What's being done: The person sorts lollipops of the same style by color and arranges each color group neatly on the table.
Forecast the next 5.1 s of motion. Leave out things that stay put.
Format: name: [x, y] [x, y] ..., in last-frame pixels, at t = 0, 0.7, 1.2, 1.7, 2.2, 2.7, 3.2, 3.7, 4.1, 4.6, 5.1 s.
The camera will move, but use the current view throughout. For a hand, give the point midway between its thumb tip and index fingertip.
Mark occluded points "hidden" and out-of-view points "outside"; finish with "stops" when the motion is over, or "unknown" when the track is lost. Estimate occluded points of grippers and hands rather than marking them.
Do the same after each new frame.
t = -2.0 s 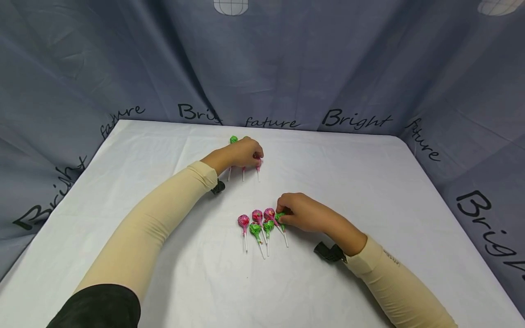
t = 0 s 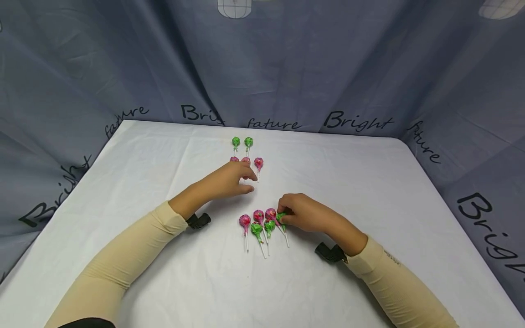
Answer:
green lollipop: [282, 221] [282, 222] [281, 222] [282, 221] [285, 195] [276, 159] [266, 145] [261, 143] stops
left hand: [262, 186] [254, 219] [253, 222] stops
right hand: [287, 220] [286, 219] [287, 219] [288, 218] [291, 192] [283, 155] [272, 142] [267, 139] stops

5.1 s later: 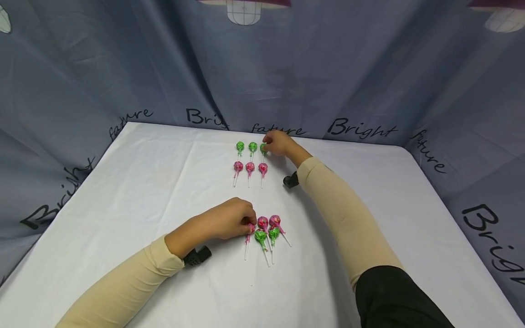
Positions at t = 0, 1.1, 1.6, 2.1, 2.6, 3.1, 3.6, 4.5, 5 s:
pink lollipop: [250, 231] [251, 231] [251, 231] [251, 231] [251, 231] [252, 231] [260, 198] [281, 167] [279, 170]
pink lollipop: [276, 223] [276, 223] [276, 223] [278, 223] [285, 230] [285, 230] [288, 233] stops
left hand: [261, 229] [260, 229] [259, 229] [259, 229] [260, 229] [259, 227] [265, 195] [288, 164] [286, 167]
right hand: [269, 146] [276, 186] [276, 214] [282, 222] [289, 229] [290, 229] [293, 232] stops

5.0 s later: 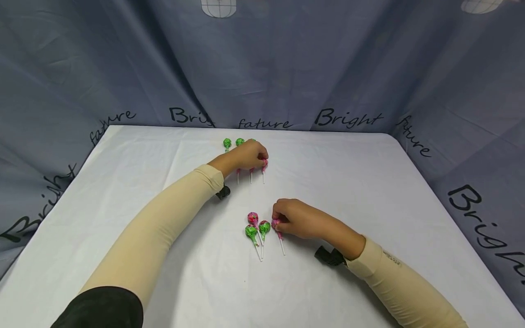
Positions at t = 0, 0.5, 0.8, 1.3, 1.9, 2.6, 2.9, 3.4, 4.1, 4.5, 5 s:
pink lollipop: [277, 227] [277, 227] [277, 227] [277, 227] [277, 227] [277, 228] [277, 228] [277, 228] [283, 214] [286, 189] [281, 170]
left hand: [273, 162] [273, 162] [274, 162] [275, 158] [266, 192] [257, 227] [258, 233] stops
right hand: [283, 227] [282, 227] [283, 226] [282, 227] [282, 227] [282, 226] [282, 227] [282, 226] [288, 211] [291, 186] [288, 167]

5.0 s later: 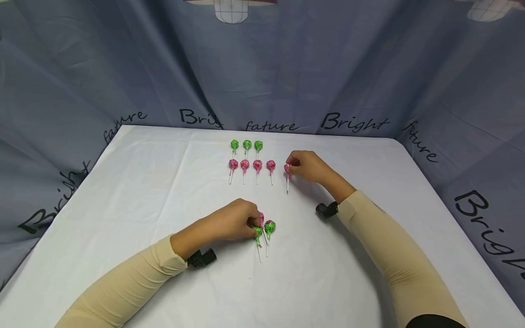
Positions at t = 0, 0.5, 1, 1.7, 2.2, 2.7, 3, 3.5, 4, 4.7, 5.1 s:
right hand: [294, 168] [290, 163] [289, 164] [288, 164] [293, 163] [288, 182] [282, 200] [276, 220] [276, 228] stops

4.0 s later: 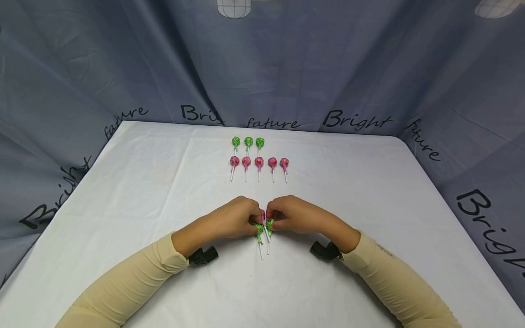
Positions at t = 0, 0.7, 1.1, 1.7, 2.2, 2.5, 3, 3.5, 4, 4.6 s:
green lollipop: [259, 232] [260, 232] [259, 233] [254, 228] [254, 207] [258, 181] [266, 151] [270, 139] [272, 142] [273, 144]
left hand: [263, 231] [263, 233] [264, 233] [258, 227] [259, 204] [265, 180] [274, 151] [279, 138] [280, 139] [281, 142]

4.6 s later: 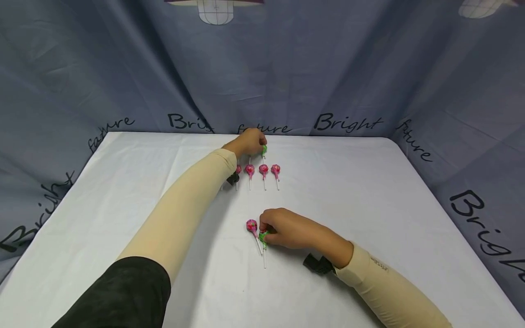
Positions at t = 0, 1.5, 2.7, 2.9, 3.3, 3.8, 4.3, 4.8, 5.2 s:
green lollipop: [262, 240] [262, 240] [261, 239] [261, 239] [264, 231] [265, 209] [268, 182] [272, 159] [273, 149]
left hand: [272, 147] [257, 205] [257, 229] stops
right hand: [272, 237] [270, 238] [270, 237] [270, 235] [270, 227] [271, 204] [274, 178] [278, 156] [280, 146]

